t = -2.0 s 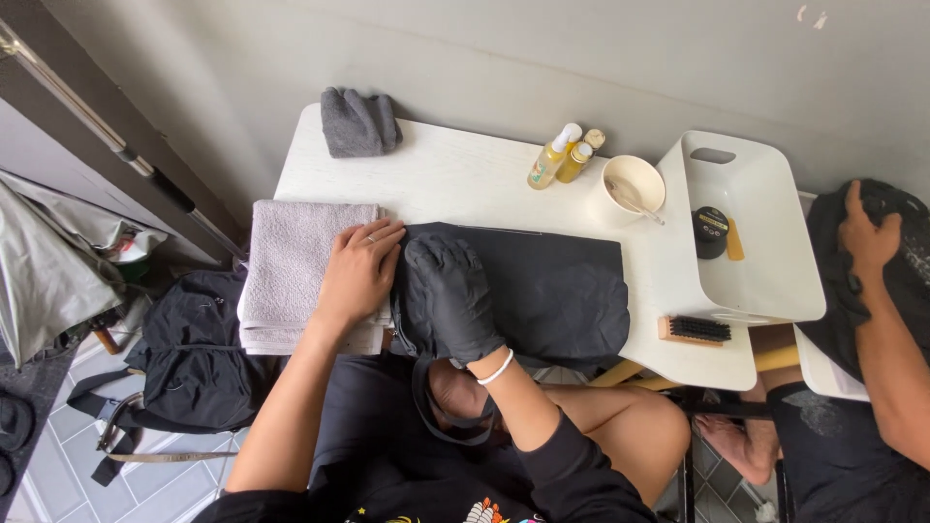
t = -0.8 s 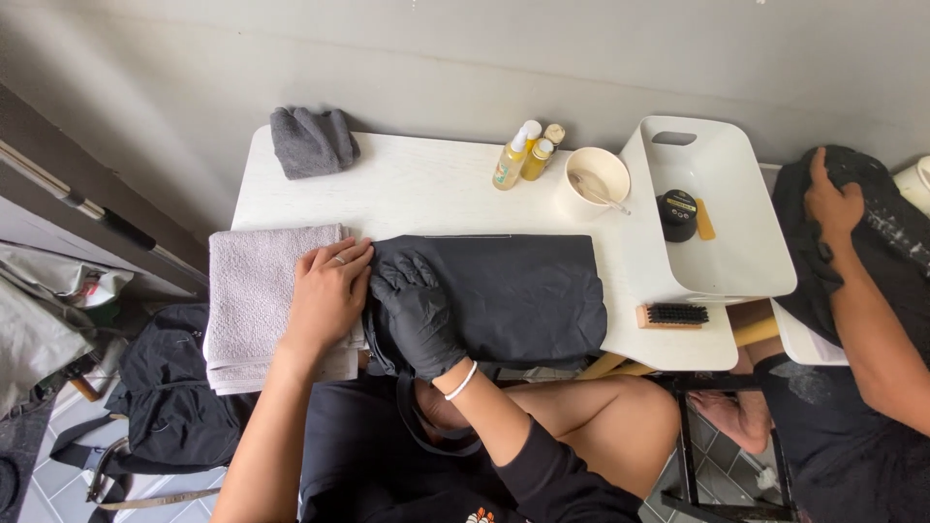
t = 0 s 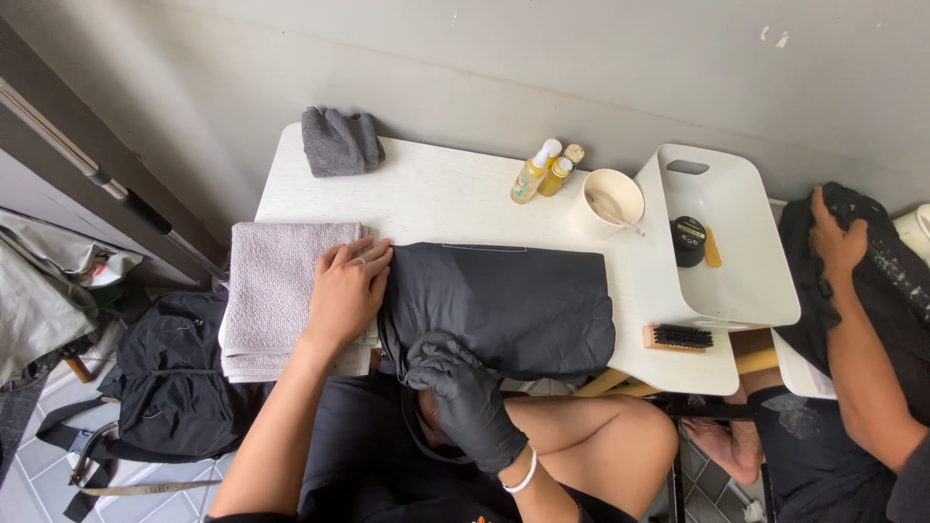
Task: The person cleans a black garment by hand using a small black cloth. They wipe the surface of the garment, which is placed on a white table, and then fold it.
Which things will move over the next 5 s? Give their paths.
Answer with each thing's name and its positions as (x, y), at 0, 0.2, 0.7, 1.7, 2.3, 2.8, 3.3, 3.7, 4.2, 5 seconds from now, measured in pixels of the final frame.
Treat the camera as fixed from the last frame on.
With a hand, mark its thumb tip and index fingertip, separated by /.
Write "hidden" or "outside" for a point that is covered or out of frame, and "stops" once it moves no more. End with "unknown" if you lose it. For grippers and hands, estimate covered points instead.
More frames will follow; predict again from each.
round black sponge pad: (432, 353) (412, 285) (403, 293) (438, 318) (436, 264) (437, 344) (479, 307) (455, 279) (473, 364) (510, 338)
left hand: (386, 268)/(392, 254) (384, 268)/(391, 252) (382, 266)/(392, 251) (385, 271)/(397, 241) (405, 267)/(421, 242) (433, 274)/(427, 242) (434, 273)/(442, 239) (432, 271)/(441, 247) (436, 273)/(443, 250) (485, 278)/(488, 256)
right hand: (429, 371)/(405, 375) (439, 324)/(415, 300) (385, 299)/(389, 265) (438, 323)/(417, 306) (407, 286)/(414, 248) (428, 350)/(431, 317) (474, 323)/(459, 290) (433, 303)/(439, 266) (450, 378)/(454, 345) (496, 347)/(500, 315)

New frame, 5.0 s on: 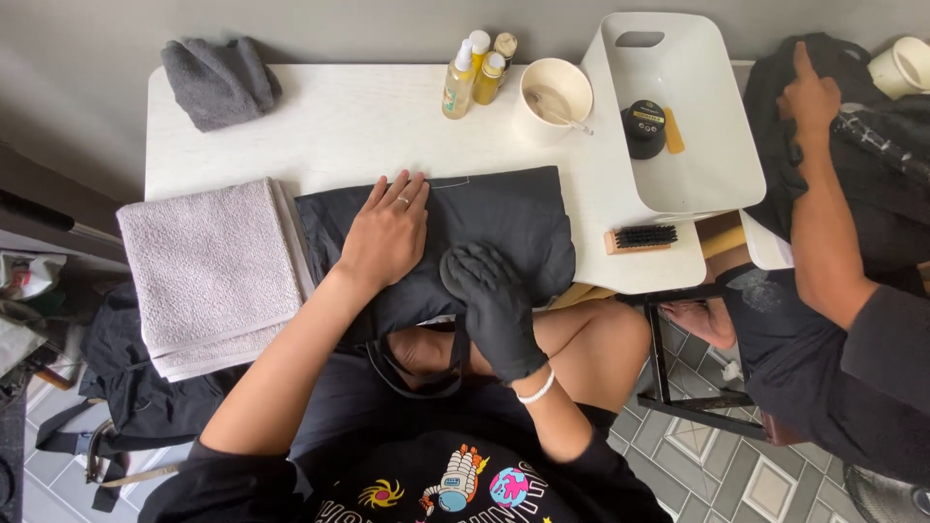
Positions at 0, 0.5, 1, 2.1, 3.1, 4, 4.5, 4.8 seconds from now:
round black sponge pad: (465, 272) (526, 245) (531, 260) (554, 245) (509, 225) (478, 235) (428, 251) (521, 243)
left hand: (425, 212)/(426, 186) (464, 212)/(471, 179) (491, 209)/(490, 180) (510, 262)/(487, 178) (463, 280)/(423, 201) (441, 290)/(377, 202) (405, 252)/(382, 201) (407, 253)/(390, 201)
right hand: (452, 284)/(450, 250) (519, 258)/(513, 227) (513, 277)/(521, 243) (532, 257)/(546, 228) (482, 236)/(497, 211) (477, 247)/(459, 240) (444, 259)/(411, 242) (516, 234)/(505, 223)

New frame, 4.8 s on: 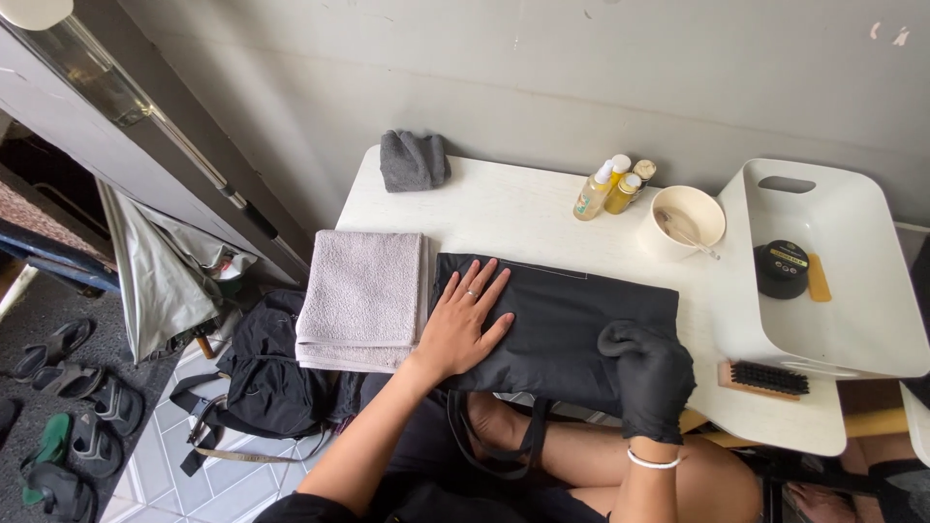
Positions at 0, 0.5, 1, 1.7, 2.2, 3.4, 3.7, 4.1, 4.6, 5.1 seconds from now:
round black sponge pad: (620, 340) (543, 291) (613, 309) (640, 350) (660, 380) (472, 309) (472, 267) (468, 235) (446, 260) (439, 266)
left hand: (511, 316)/(510, 270) (512, 315)/(509, 269) (513, 316)/(507, 270) (525, 333)/(509, 267) (517, 336)/(497, 282) (456, 382)/(470, 358) (454, 387)/(470, 358) (452, 382)/(469, 356) stops
right hand: (618, 330)/(609, 317) (549, 295)/(535, 277) (619, 300)/(613, 298) (607, 275)/(627, 265) (663, 362)/(689, 358) (455, 311)/(470, 310) (453, 250)/(473, 251) (453, 216)/(472, 227) (428, 242)/(447, 250) (422, 244)/(446, 258)

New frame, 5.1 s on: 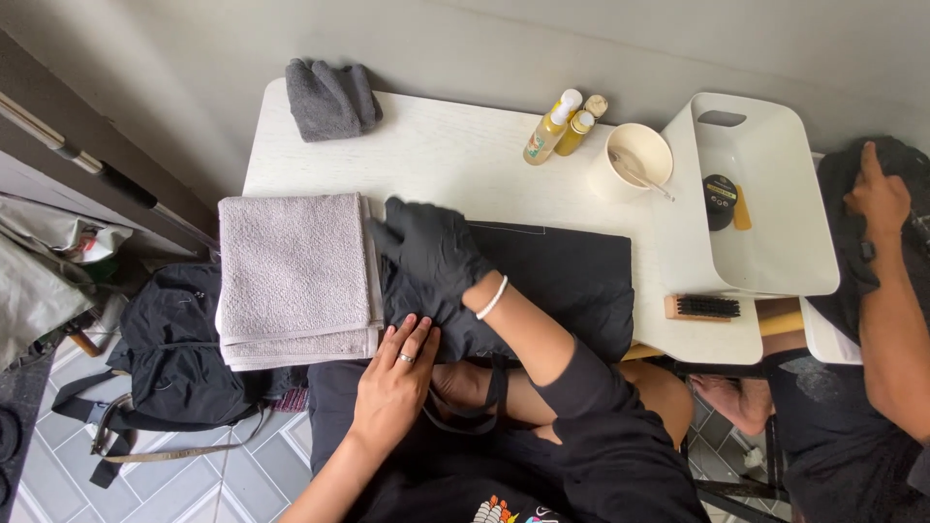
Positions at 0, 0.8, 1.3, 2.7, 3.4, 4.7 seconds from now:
round black sponge pad: (394, 237) (445, 174) (440, 262) (549, 270) (561, 233) (483, 175)
right hand: (371, 214)/(399, 226) (436, 140)/(447, 154) (425, 245)/(442, 235) (563, 231)/(566, 258) (590, 227)/(597, 223) (721, 247)/(712, 229)

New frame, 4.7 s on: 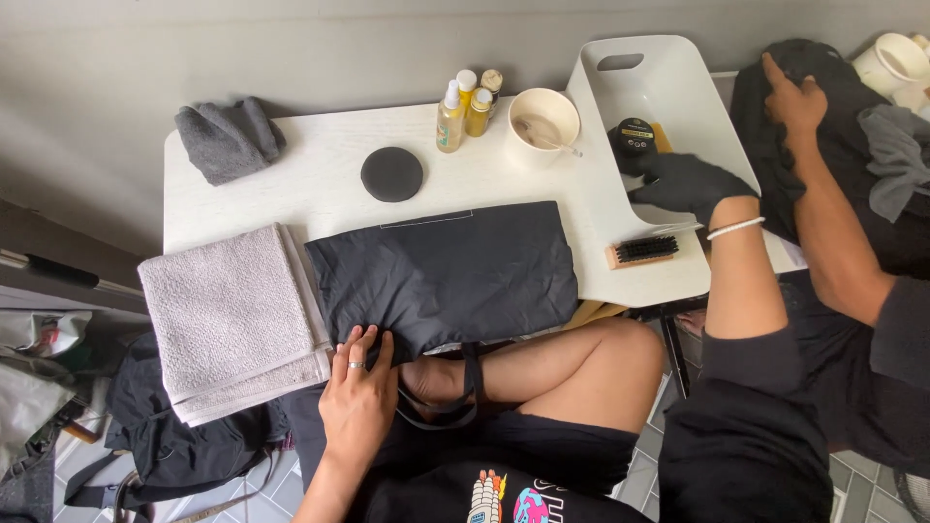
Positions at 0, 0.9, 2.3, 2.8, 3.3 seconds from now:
pink-handled brush: hidden (638, 155) (624, 178) stops
right hand: (639, 190)/(632, 174) (650, 180)/(645, 187) (664, 161)/(650, 172) (655, 145)/(644, 164) (640, 203)/(641, 203)

